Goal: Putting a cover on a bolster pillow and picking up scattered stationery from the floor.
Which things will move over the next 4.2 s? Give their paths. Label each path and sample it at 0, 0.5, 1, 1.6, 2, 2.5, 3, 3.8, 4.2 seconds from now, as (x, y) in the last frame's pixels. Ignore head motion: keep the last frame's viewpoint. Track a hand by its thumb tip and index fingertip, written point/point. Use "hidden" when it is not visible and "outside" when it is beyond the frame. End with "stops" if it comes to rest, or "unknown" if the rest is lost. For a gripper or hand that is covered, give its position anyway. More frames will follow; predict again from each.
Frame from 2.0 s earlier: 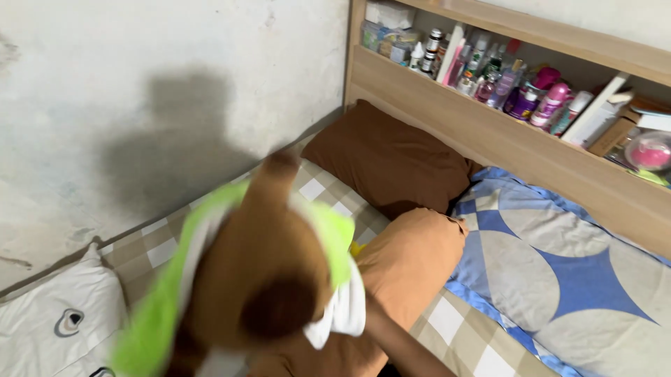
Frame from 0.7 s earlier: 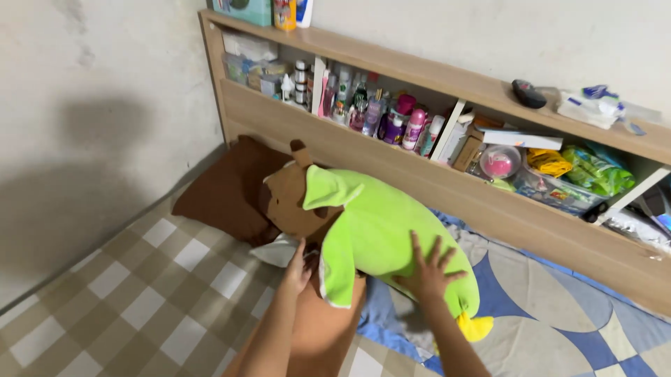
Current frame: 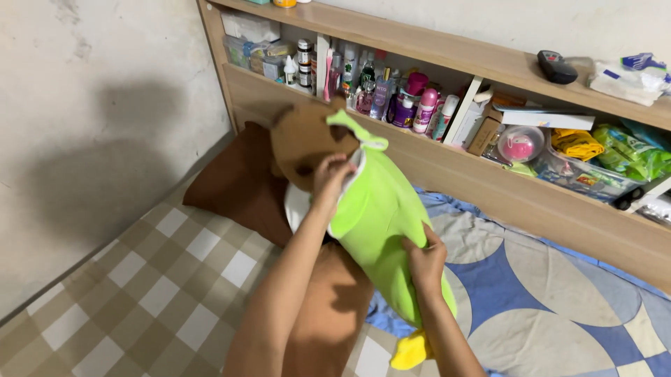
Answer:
capybara plush in green costume: (367, 209) (276, 203) (269, 228) (267, 204) (272, 193) (281, 179) (298, 170) (372, 156) (375, 151)
left hand: (349, 164)/(344, 157) (319, 170)/(320, 169) (291, 248)/(263, 241) (226, 234)/(201, 225) (242, 220)/(226, 210) (202, 197)/(206, 205) (210, 208)/(210, 205) (364, 172)/(338, 164) (363, 187)/(347, 174)
right hand: (404, 239)/(411, 219) (300, 273)/(301, 258) (335, 278)/(326, 265) (356, 186)/(355, 177) (314, 150)/(325, 122) (327, 153)/(327, 137) (378, 133)/(379, 139) (444, 189)/(460, 199) (439, 202)/(459, 179)

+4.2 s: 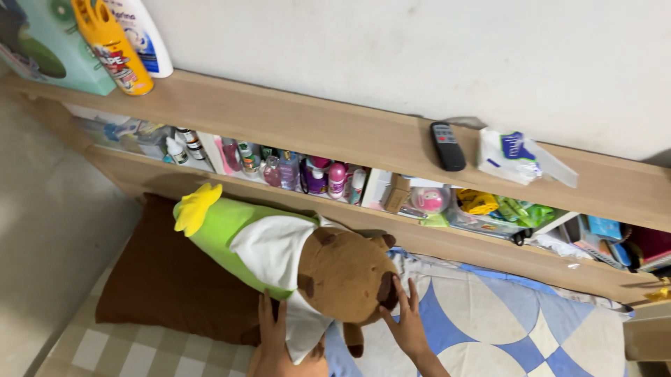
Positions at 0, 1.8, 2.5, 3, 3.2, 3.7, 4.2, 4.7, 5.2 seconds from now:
capybara plush in green costume: (294, 257) (261, 353) hidden hidden hidden hidden hidden hidden hidden
left hand: (289, 306)/(267, 288) outside unknown
right hand: (380, 310)/(398, 275) outside outside outside unknown

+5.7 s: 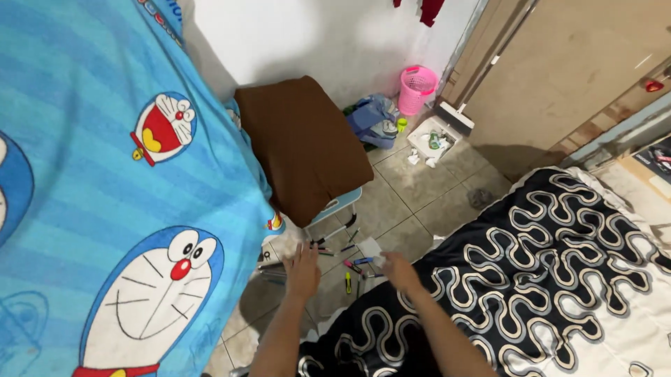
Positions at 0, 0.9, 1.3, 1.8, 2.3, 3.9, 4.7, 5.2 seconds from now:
left hand: (317, 268)/(315, 244) (305, 143)/(303, 151) (288, 114)/(285, 122) (259, 44)/(256, 53) (249, 91)/(252, 96) (368, 220)/(360, 228) (289, 276)/(285, 279) (239, 335)/(236, 339)
right hand: (383, 266)/(382, 253) (356, 147)/(355, 151) (346, 121)/(346, 125) (288, 73)/(294, 86) (283, 87)/(281, 88) (337, 199)/(339, 203) (298, 264)/(299, 266) (226, 331)/(224, 333)

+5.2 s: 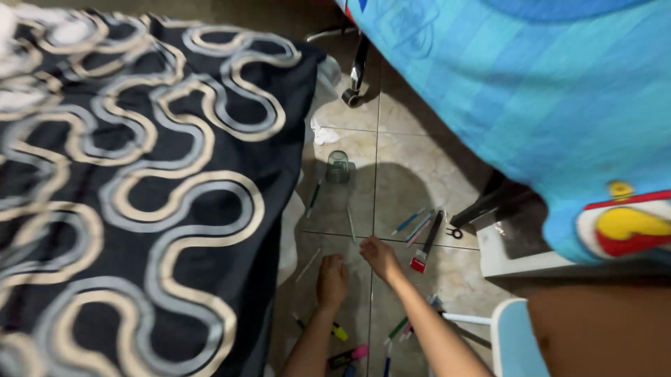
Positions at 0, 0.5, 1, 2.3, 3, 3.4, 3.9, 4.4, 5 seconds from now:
clear glass cup: (338, 168) (338, 168) (372, 175) (356, 224) (342, 240) (345, 246) (348, 247) (354, 242) (357, 241)
pink pen: (420, 229) (420, 229) (420, 229) (420, 229) (420, 229) (420, 229) (426, 223) (408, 217) (378, 221)
black ruler pack with red label: (428, 242) (428, 242) (428, 242) (428, 242) (434, 222) stops
left hand: (344, 266)/(342, 258) (330, 280)/(330, 271) (345, 292)/(347, 281) (355, 237)/(349, 203) (343, 254)/(341, 221) (345, 259)/(345, 225) (348, 260)/(349, 224) (353, 254)/(354, 219) (353, 253)/(355, 218)
right hand: (362, 252)/(362, 248) (354, 192)/(358, 177) (371, 183)/(373, 172) (368, 229)/(369, 221) (426, 245)/(426, 239) (409, 247)/(420, 243) (403, 245)/(410, 244) (397, 236)/(397, 237) (380, 242)/(381, 240)

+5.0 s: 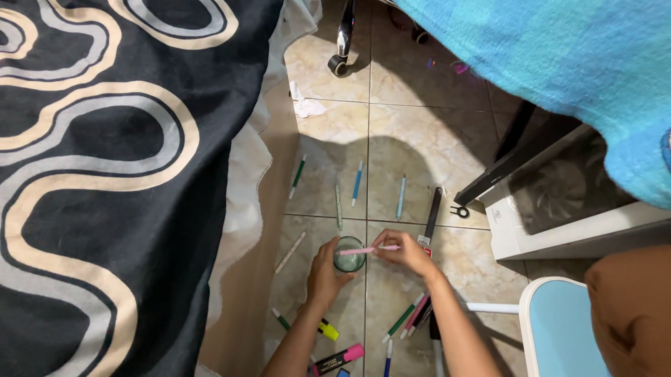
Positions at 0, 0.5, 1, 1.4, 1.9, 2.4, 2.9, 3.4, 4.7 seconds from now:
pink pen: (367, 250) (341, 228) stops
light blue pen: (402, 196) (402, 196) (399, 197) (384, 206) (346, 225) stops
blue marker with white ends: (356, 183) (356, 183) (356, 183) (356, 183) (356, 183) (372, 192) (390, 203) (344, 239) (352, 232)
pale green patterned pen: (339, 205) (339, 205) (339, 205) (339, 205) (339, 205) (339, 205) (339, 205) (339, 205) (355, 222)
left hand: (352, 277)/(337, 236) (355, 278)/(338, 237) (366, 274)/(337, 242) (362, 266)/(336, 234) (360, 268)/(333, 238) (360, 263)/(326, 241) (350, 260)/(327, 227) (361, 262)/(333, 236) (363, 262)/(332, 237)
right hand: (376, 251)/(376, 247) (365, 247)/(358, 230) (402, 220)/(405, 209) (420, 198)/(419, 190) (366, 214)/(363, 212) (365, 222)/(360, 216) (410, 200)/(410, 195) (347, 232)/(346, 227) (355, 226)/(357, 219)

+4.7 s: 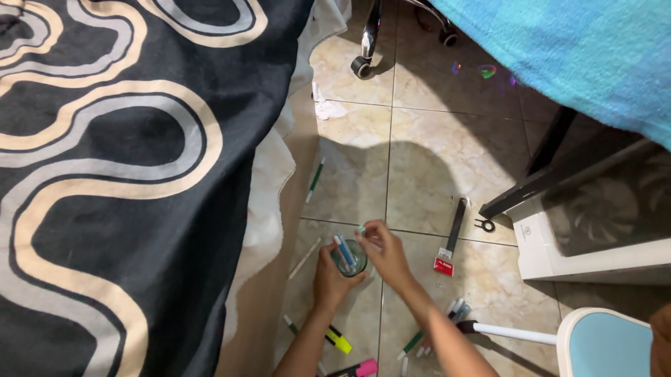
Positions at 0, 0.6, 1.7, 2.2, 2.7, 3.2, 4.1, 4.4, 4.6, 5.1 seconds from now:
clear glass cup: (350, 259) (361, 254) (359, 247) (361, 250) (359, 254) (360, 255) (371, 247) (364, 243) (362, 239) (360, 236)
pale green patterned pen: (361, 235) (373, 242) stops
green marker with white ends: (316, 179) (316, 179) (310, 213) (333, 258) (359, 258) stops
cream pen: (304, 259) (304, 259) (304, 259) (304, 259) (304, 259) (293, 262) (356, 234) (348, 233) (344, 241) (347, 239)
black ruler pack with red label: (453, 237) (453, 237) (453, 237) (453, 237) (453, 237) (453, 237) (453, 237) (453, 237) (453, 237) (435, 204)
left hand: (367, 275)/(335, 246) (356, 282)/(349, 238) (327, 227)/(325, 218) (350, 248)/(348, 242) (338, 251)/(334, 239) (290, 267)/(294, 262) (357, 244)/(356, 238) (352, 240)/(348, 232) (349, 247)/(343, 236) (351, 244)/(342, 225)
right hand: (360, 237)/(364, 230) (373, 246)/(371, 235) (372, 239)/(374, 231) (373, 248)/(374, 236) (373, 254)/(375, 240) (374, 254)/(377, 241) (383, 249)/(388, 239) (378, 247)/(383, 237) (385, 242)/(380, 239) (417, 248)/(416, 234)

